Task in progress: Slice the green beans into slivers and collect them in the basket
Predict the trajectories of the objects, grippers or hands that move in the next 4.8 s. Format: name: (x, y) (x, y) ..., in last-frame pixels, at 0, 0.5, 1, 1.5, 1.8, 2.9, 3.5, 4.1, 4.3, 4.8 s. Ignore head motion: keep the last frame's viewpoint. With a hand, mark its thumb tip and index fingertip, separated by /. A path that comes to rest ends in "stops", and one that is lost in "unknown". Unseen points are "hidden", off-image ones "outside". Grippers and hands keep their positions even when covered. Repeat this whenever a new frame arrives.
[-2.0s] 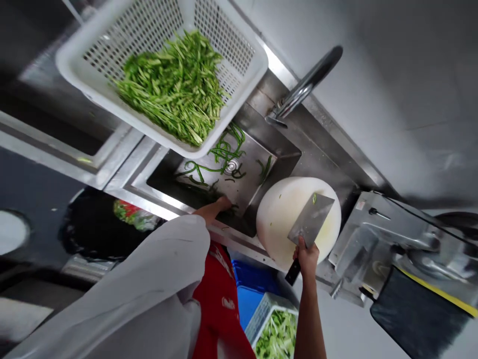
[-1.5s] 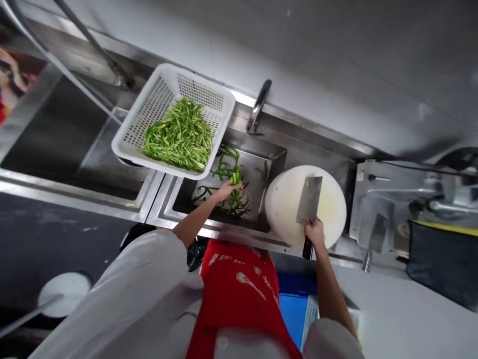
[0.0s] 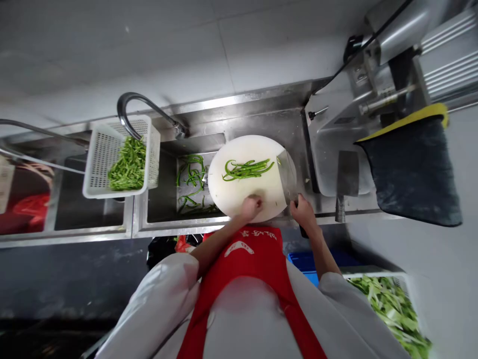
steel cleaver with black handle: (288, 179) (286, 186) (284, 193) (279, 201) (262, 205) (267, 212) (253, 207) (247, 204) stops
single green bean: hidden hidden hidden (250, 199) (248, 201) (240, 207) (242, 205) stops
left hand: (258, 204)/(261, 203) (84, 181)/(86, 187) (245, 175)/(248, 175) (244, 200)/(245, 195) (205, 205)/(209, 203) (234, 200)/(239, 200) (244, 204)/(246, 202) (242, 203)/(245, 201) (242, 203)/(245, 201) (237, 199)/(241, 199)

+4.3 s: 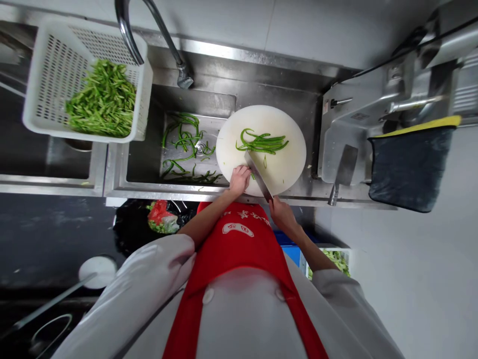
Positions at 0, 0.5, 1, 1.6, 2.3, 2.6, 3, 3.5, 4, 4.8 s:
steel cleaver with black handle: (258, 177) (258, 175) (255, 173) (253, 178) (256, 179) (252, 187) (265, 187) (265, 176) (257, 177) (253, 176)
bunch of whole green beans: (263, 143) (263, 143) (263, 143) (263, 143) (263, 143) (268, 142) (275, 144) (264, 140) stops
left hand: (250, 173)/(253, 173) (246, 169)/(248, 170) (241, 170)/(247, 172) (245, 178)/(248, 177) (248, 143)/(250, 143) (270, 148)/(269, 148) (270, 145)/(272, 140) (243, 177)/(246, 173) stops
right hand: (268, 199)/(269, 200) (271, 199)/(274, 200) (268, 196)/(270, 197) (265, 201)/(266, 201) (270, 201)/(271, 202) (265, 204)/(266, 205) (272, 201)/(272, 203) (278, 198)/(279, 199) (273, 206)/(274, 205) (268, 202)/(269, 202)

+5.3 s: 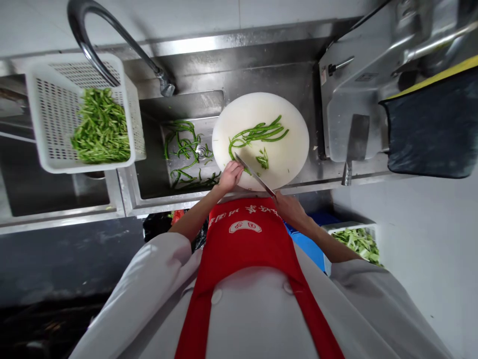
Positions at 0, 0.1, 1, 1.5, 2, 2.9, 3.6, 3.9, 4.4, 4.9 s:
steel cleaver with black handle: (255, 175) (252, 172) (254, 174) (253, 168) (255, 170) (248, 171) (244, 174) (256, 178) (263, 176) (259, 176)
curved green bean: (231, 149) (231, 149) (231, 149) (231, 149) (231, 149) (231, 149) (231, 149) (231, 149) (232, 158) (236, 159)
left hand: (243, 170)/(246, 169) (243, 170)/(246, 169) (244, 173)/(245, 174) (245, 173)/(244, 173) (244, 173)/(244, 172) (204, 186)/(207, 185) (196, 187)/(200, 186) (222, 167)/(228, 165) (240, 175)/(243, 174) (245, 175)/(249, 173)
right hand: (273, 197)/(274, 196) (273, 197)/(273, 197) (281, 206)/(277, 203) (280, 202)/(275, 199) (276, 200)/(273, 198) (258, 207)/(255, 189) (249, 211)/(251, 195) (261, 216)/(264, 196) (278, 203)/(277, 201) (280, 206)/(282, 206)

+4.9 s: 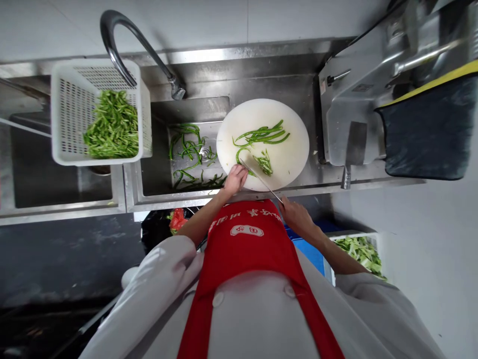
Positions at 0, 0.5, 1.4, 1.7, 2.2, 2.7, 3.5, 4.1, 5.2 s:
steel cleaver with black handle: (261, 176) (256, 175) (258, 174) (252, 171) (253, 174) (265, 179) (266, 175) (272, 174) (260, 171)
curved green bean: (239, 160) (239, 160) (238, 160) (238, 157) (237, 154) (252, 155) (252, 154) (254, 167) (249, 164)
left hand: (247, 174)/(251, 173) (247, 174)/(250, 173) (240, 167)/(243, 167) (241, 168)/(244, 167) (238, 165)/(242, 165) (251, 167)/(253, 166) (250, 165)/(254, 166) (255, 167)/(254, 171) (252, 169)/(255, 168)
right hand: (280, 205)/(282, 206) (272, 201)/(274, 202) (272, 197)/(272, 198) (264, 200)/(266, 202) (266, 198)/(265, 198) (274, 201)/(274, 202) (276, 197)/(276, 201) (281, 200)/(280, 204) (270, 197)/(271, 199)

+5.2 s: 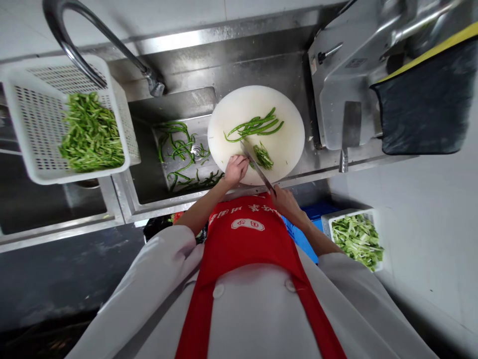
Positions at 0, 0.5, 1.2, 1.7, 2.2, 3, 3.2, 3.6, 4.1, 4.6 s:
steel cleaver with black handle: (257, 166) (257, 164) (258, 163) (253, 165) (252, 167) (257, 166) (250, 176) (258, 174) (257, 172) (236, 171)
single green bean: hidden hidden hidden hidden hidden hidden hidden (260, 133) (231, 164) (231, 164)
left hand: (248, 164)/(251, 163) (233, 163)/(238, 161) (244, 172)/(246, 171) (242, 171)/(246, 169) (245, 168)/(249, 168) (234, 144)/(237, 144) (258, 126)/(255, 132) (270, 130)/(270, 132) (225, 165)/(227, 160) (191, 179)/(197, 176)
right hand: (270, 191)/(271, 192) (273, 187)/(273, 189) (272, 186)/(273, 189) (268, 187)/(270, 189) (267, 190)/(270, 192) (275, 189)/(276, 190) (271, 195)/(273, 198) (272, 192)/(273, 196) (266, 204)/(274, 193) (242, 202)/(249, 201)

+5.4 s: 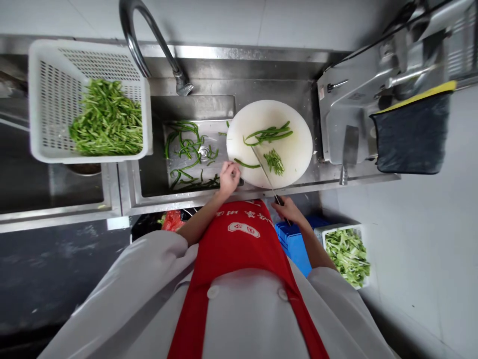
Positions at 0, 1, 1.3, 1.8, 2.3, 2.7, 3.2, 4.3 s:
steel cleaver with black handle: (264, 168) (264, 168) (265, 168) (267, 166) (264, 170) (258, 168) (257, 163) (254, 162)
left hand: (238, 168)/(241, 166) (216, 172)/(218, 173) (245, 168)/(246, 167) (258, 173)/(259, 173) (257, 174)/(259, 173) (256, 174)/(258, 173) (251, 169)/(252, 168) (246, 164)/(248, 164)

